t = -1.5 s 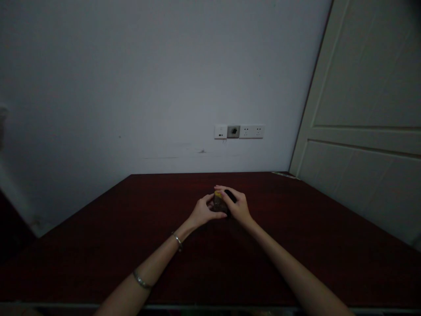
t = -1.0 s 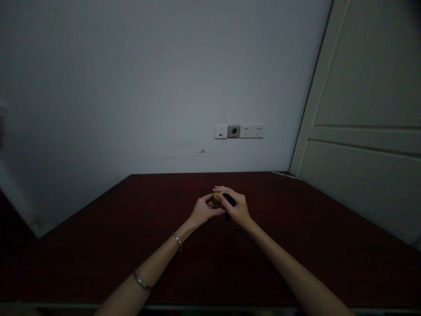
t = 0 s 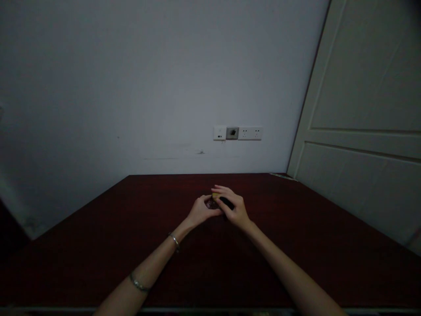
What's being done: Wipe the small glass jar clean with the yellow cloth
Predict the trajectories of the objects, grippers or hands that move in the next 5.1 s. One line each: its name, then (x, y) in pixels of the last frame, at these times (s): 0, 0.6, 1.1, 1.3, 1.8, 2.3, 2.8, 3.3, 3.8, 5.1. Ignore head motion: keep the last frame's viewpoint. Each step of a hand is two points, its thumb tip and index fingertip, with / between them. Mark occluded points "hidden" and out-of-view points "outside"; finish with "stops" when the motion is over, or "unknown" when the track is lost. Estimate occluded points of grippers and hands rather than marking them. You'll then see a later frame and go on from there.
small glass jar: (213, 203) (217, 202) (215, 200) (215, 200) (219, 206) (212, 194) (215, 193) (213, 198) (215, 201) (215, 205)
yellow and black cloth: (225, 202) (227, 200) (227, 200) (227, 201) (229, 206) (222, 199) (225, 201) (227, 213) (227, 211) (227, 202)
left hand: (222, 211)/(220, 199) (223, 212)/(221, 198) (221, 212)/(219, 196) (222, 212)/(220, 197) (223, 220)/(222, 199) (215, 198)/(217, 198) (216, 202)/(218, 195) (218, 213)/(211, 188) (222, 217)/(216, 192) (225, 220)/(219, 194)
right hand: (218, 201)/(212, 198) (223, 194)/(217, 189) (224, 192)/(217, 188) (222, 195)/(216, 191) (227, 189)/(220, 186) (211, 213)/(218, 182) (214, 204)/(220, 181) (216, 197)/(219, 187) (222, 192)/(220, 185) (221, 199)/(215, 194)

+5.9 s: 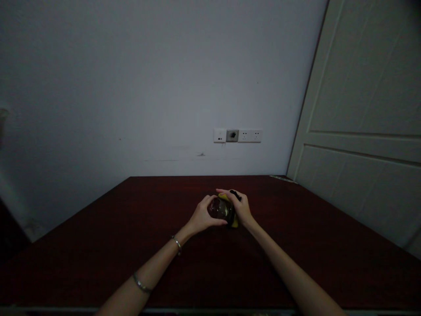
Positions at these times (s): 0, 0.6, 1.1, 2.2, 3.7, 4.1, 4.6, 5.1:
small glass jar: (219, 209) (217, 208) (213, 206) (217, 204) (218, 202) (214, 200) (214, 199) (212, 195)
yellow and black cloth: (232, 208) (229, 203) (225, 205) (228, 205) (228, 207) (227, 207) (226, 207) (222, 208)
left hand: (226, 224)/(220, 198) (226, 221)/(218, 200) (222, 215)/(217, 200) (224, 213)/(220, 204) (223, 211)/(220, 198) (222, 209)/(217, 197) (219, 206)/(216, 195) (214, 198)/(216, 197)
right hand: (226, 192)/(219, 191) (222, 198)/(216, 197) (218, 203)/(213, 201) (222, 200)/(217, 199) (226, 195)/(220, 192) (222, 202)/(216, 196) (223, 198)/(221, 186) (214, 209)/(217, 187)

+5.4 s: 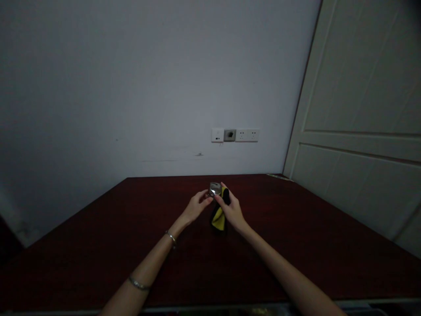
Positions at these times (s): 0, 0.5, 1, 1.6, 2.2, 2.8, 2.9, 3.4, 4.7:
small glass jar: (215, 190) (211, 199) (214, 202) stops
yellow and black cloth: (220, 212) (223, 217) (227, 208) (226, 203) (226, 204) (220, 195) (220, 195) (221, 194) (222, 197)
left hand: (212, 198)/(211, 191) (215, 212)/(214, 193) (218, 217)/(216, 195) (219, 215)/(216, 195) (221, 216)/(216, 194) (219, 216)/(215, 192) (220, 217)/(215, 192) (220, 218)/(216, 193) (217, 214)/(215, 197)
right hand: (217, 196)/(220, 183) (215, 197)/(212, 193) (226, 188)/(223, 186) (221, 193)/(217, 192) (224, 190)/(219, 190) (216, 193)/(212, 191) stops

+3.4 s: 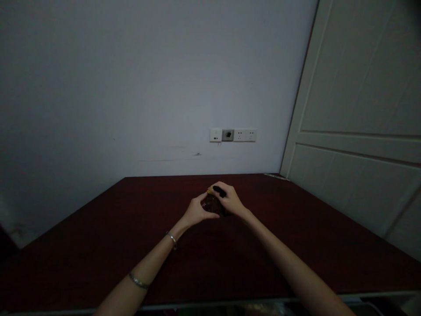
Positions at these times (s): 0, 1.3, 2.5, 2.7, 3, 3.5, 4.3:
yellow and black cloth: (219, 193) (220, 196) (218, 205) (221, 200) (220, 201) (220, 201) (223, 204)
left hand: (218, 217)/(214, 192) (215, 213)/(213, 196) (214, 213)/(213, 196) (214, 216)/(214, 195) (213, 210)/(212, 193) (213, 208)/(212, 193) (217, 221)/(217, 198)
right hand: (213, 192)/(209, 192) (213, 191)/(208, 190) (213, 206)/(206, 202) (217, 195)/(211, 193) (217, 196)/(211, 192) (218, 196)/(213, 190) (219, 193)/(213, 192)

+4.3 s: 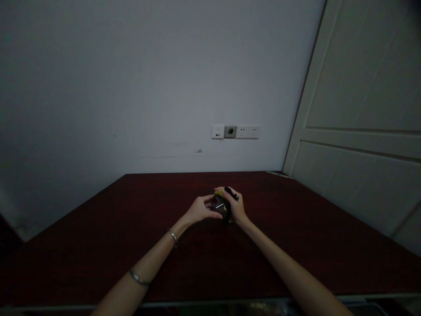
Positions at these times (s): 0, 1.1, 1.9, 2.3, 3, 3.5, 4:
small glass jar: (219, 205) (213, 194) (216, 194) (214, 199) stops
left hand: (221, 219)/(221, 195) (215, 196)/(216, 199) (212, 196)/(211, 192) (218, 215)/(212, 185) (223, 215)/(213, 189) (222, 213)/(216, 191) (221, 216)/(216, 190)
right hand: (223, 190)/(217, 190) (215, 202)/(217, 182) (216, 198)/(221, 180) (216, 196)/(218, 189) (218, 191)/(217, 186) (217, 201)/(212, 191) (219, 197)/(213, 190)

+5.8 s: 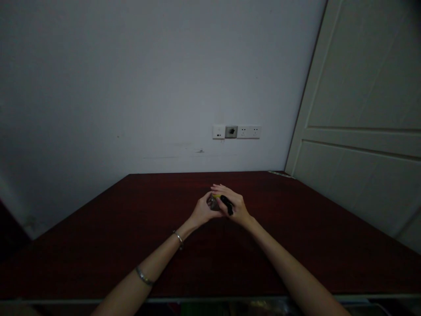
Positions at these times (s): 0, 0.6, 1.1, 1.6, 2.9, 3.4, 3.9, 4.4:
small glass jar: (213, 203) (211, 203) (216, 201) (211, 198) (210, 202) (215, 199) (210, 193) (212, 197)
yellow and black cloth: (225, 203) (224, 205) (228, 203) (225, 200) (222, 204) (227, 200) (222, 194) (226, 205)
left hand: (226, 215)/(220, 193) (226, 211)/(223, 198) (224, 215)/(221, 195) (218, 206)/(221, 197) (222, 210)/(219, 195) (224, 210)/(219, 193) (215, 196)/(219, 198) (218, 215)/(214, 185)
right hand: (218, 200)/(212, 194) (218, 202)/(210, 196) (223, 189)/(216, 186) (220, 197)/(213, 190) (216, 205)/(208, 199) (223, 190)/(216, 183) (212, 208)/(217, 180) (215, 194)/(217, 188)

